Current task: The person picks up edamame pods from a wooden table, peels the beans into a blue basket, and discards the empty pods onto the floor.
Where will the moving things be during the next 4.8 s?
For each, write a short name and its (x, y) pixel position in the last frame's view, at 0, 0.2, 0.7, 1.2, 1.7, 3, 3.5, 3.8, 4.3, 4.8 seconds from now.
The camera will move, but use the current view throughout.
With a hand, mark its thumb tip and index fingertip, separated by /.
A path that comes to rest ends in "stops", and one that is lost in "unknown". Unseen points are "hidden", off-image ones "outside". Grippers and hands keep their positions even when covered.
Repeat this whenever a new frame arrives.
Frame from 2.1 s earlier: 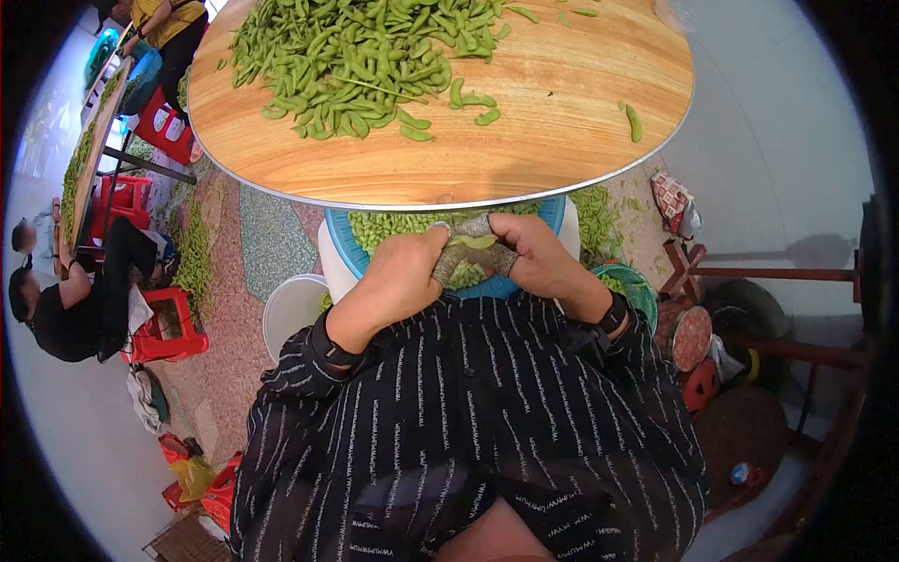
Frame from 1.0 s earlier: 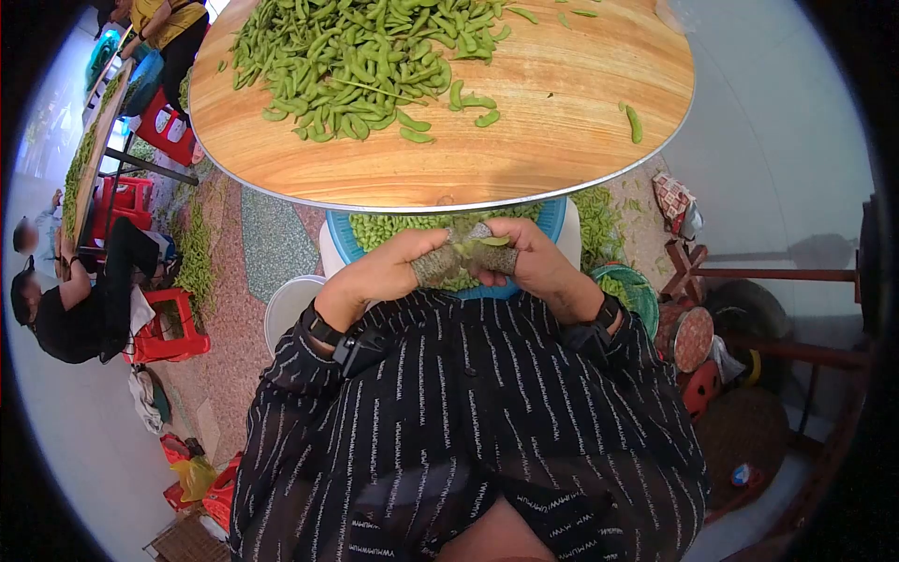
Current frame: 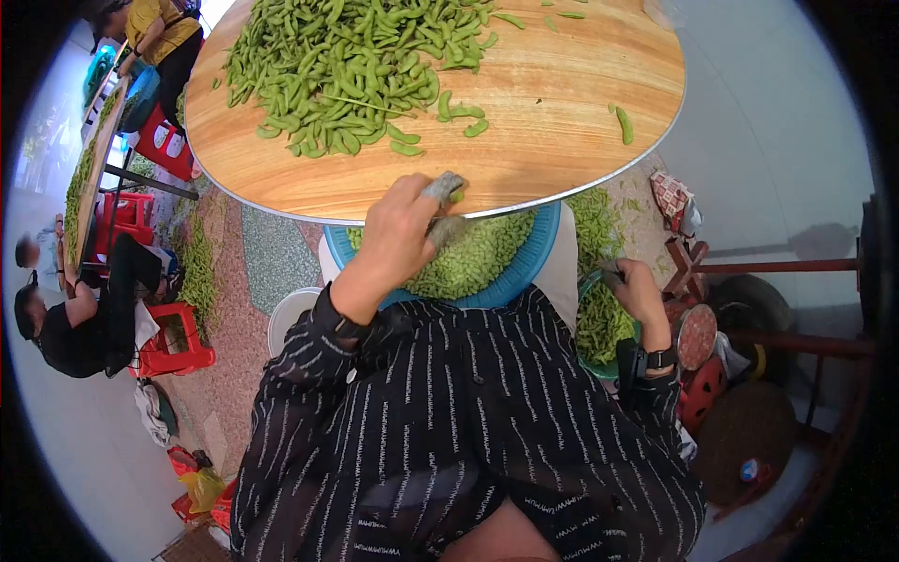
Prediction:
small green edamame piece: (457, 195) (457, 195) (458, 195) (447, 210) (444, 211) hidden hidden hidden hidden hidden
left hand: (452, 211)/(455, 191) (452, 199)/(455, 181) (453, 196)/(459, 197) (436, 222)/(432, 207) (426, 230)/(415, 213) (435, 245)/(436, 224) (434, 44)/(438, 27) (429, 55)/(433, 42) (427, 133)/(413, 123) (447, 165)/(446, 163)
right hand: (613, 283)/(616, 277) (609, 277)/(610, 269) (546, 233)/(540, 215) (460, 232)/(461, 208) (470, 231)/(471, 205) (617, 285)/(621, 272) (612, 289)/(617, 287) (594, 261)/(592, 265) (548, 196)/(537, 192) (501, 170)/(484, 171)

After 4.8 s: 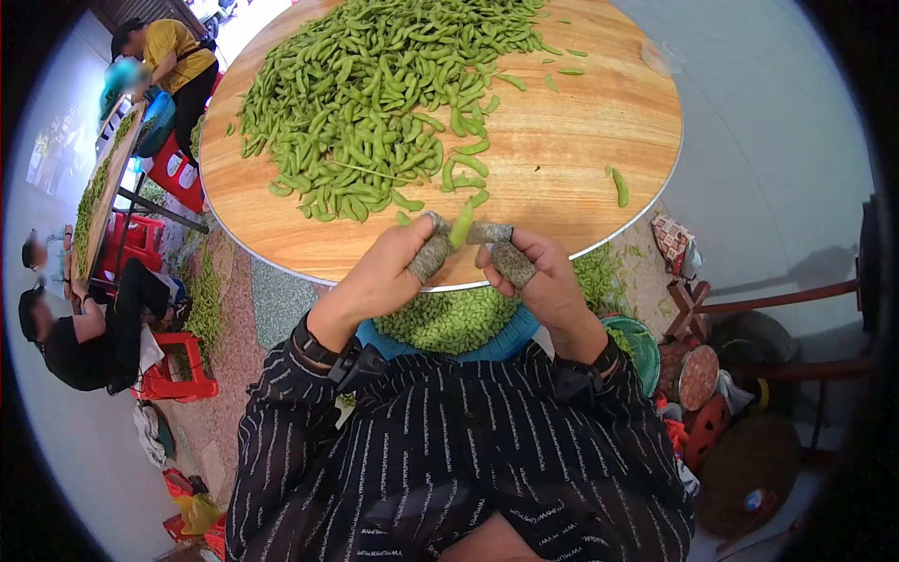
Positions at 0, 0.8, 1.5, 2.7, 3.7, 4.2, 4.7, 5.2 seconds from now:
green edamame pod: (461, 226) (468, 260) (459, 265) (463, 292) hidden hidden hidden hidden
green edamame pod: hidden hidden hidden hidden hidden (471, 219) (452, 259) (446, 256)
left hand: (447, 249)/(446, 245) (440, 286)/(446, 263) (422, 253)/(462, 276) (456, 296)/(468, 283) (491, 165)/(477, 158) (463, 244)/(461, 208) (455, 287)/(458, 273) (430, 290)/(426, 268)
right hand: (497, 253)/(482, 253) (484, 269)/(475, 267) (479, 277)/(470, 278) (488, 303)/(474, 289) (610, 323)/(611, 311) (511, 247)/(496, 228) (464, 249)/(454, 234) (464, 277)/(451, 265)

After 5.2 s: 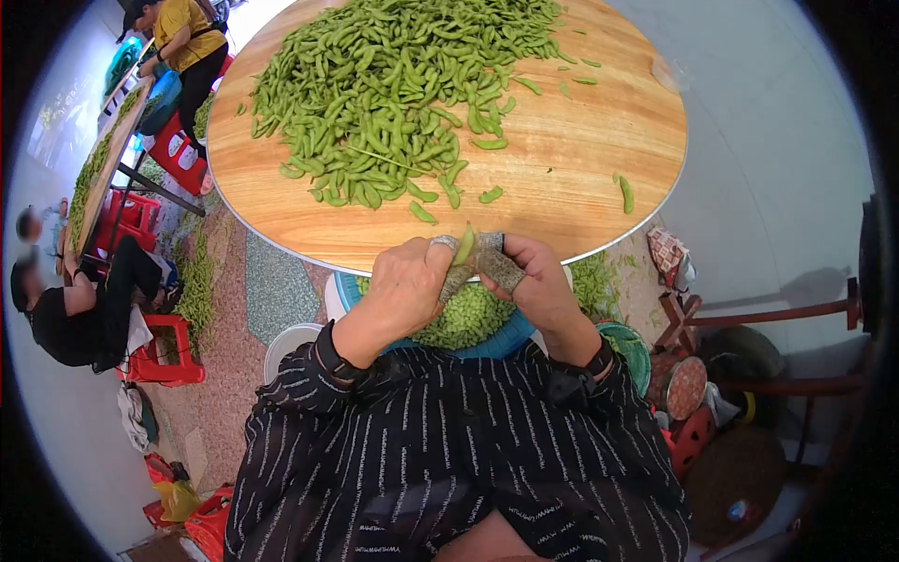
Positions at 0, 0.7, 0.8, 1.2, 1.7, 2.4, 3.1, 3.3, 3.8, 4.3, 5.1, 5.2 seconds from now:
green edamame pod: (464, 246) (473, 251) (475, 250) (469, 250) (462, 262) (463, 266) (475, 252) (528, 285) hidden hidden hidden hidden
left hand: (444, 279)/(443, 256) (443, 274)/(444, 263) (444, 275)/(448, 260) (459, 266)/(461, 255) (449, 245)/(461, 258) (456, 268)/(470, 262) (452, 294)/(457, 275) (462, 298)/(470, 287) (471, 155)/(474, 146) (487, 185)/(485, 166) (476, 242)/(481, 223) (466, 246)/(471, 219)
right hand: (482, 267)/(469, 255) (482, 267)/(471, 261) (486, 270)/(473, 261) (478, 266)/(470, 262) (478, 274)/(471, 267) (475, 272)/(469, 271) (484, 259)/(483, 253) (537, 285)/(539, 288) (605, 341)/(608, 329) (563, 295)/(563, 291) (515, 235)/(501, 231) (508, 242)/(496, 235)

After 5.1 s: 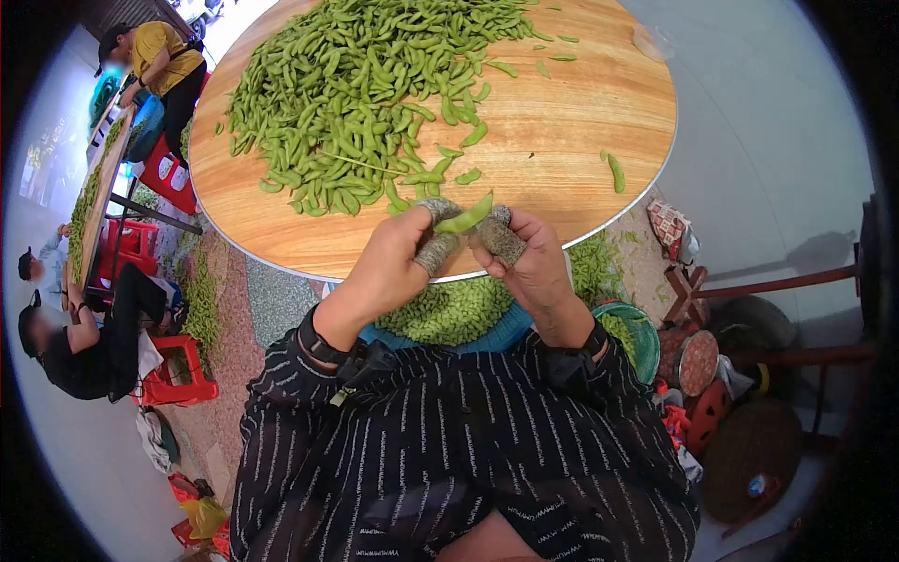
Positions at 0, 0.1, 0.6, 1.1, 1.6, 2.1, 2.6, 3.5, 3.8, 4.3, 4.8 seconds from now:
green edamame pod: (465, 218) (463, 216) (470, 228) (470, 235) (464, 240) (457, 247) (449, 252) (446, 242) (445, 238) (445, 259) (453, 268)
left hand: (452, 242)/(455, 222) (443, 246)/(445, 218) (432, 266)/(442, 238) (452, 267)/(454, 255) (453, 271)/(455, 250) (419, 238)/(455, 264) (454, 266)/(444, 256) (419, 236)/(439, 232) (443, 258)/(450, 237) (438, 277)/(433, 269) (422, 286)/(422, 278)
right hand: (492, 231)/(477, 228) (485, 239)/(472, 233) (484, 249)/(472, 242) (479, 247)/(471, 243) (474, 255)/(465, 255) (472, 259)/(462, 253) (481, 283)/(467, 272) (464, 279)/(463, 267) (463, 265)/(456, 258) (465, 257)/(451, 249) (468, 264)/(461, 267)

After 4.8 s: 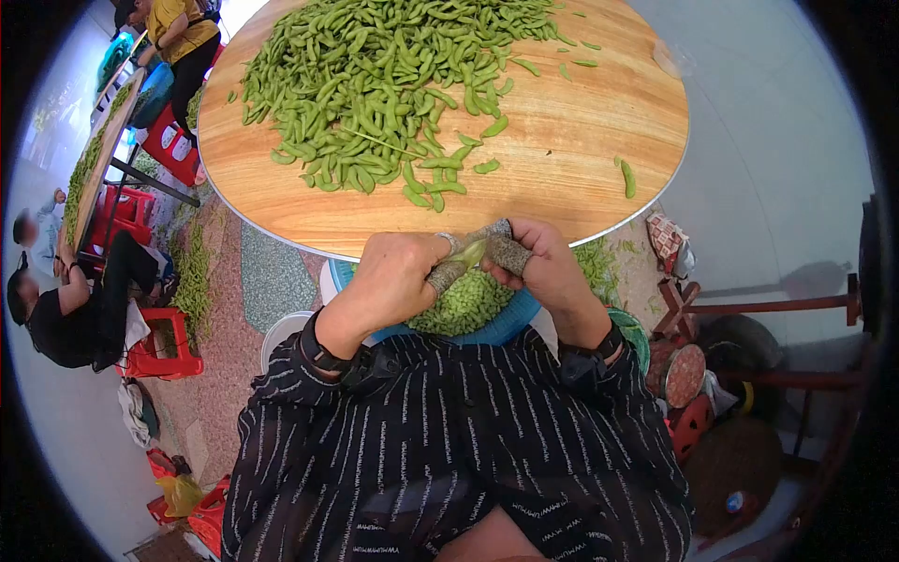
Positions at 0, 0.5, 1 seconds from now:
green edamame pod: (472, 253) (472, 247) (477, 227)
left hand: (438, 269)/(439, 261) (454, 260)/(453, 247) (461, 256)/(465, 233)
right hand: (488, 250)/(480, 252) (490, 254)/(479, 244) (485, 276)/(488, 260)

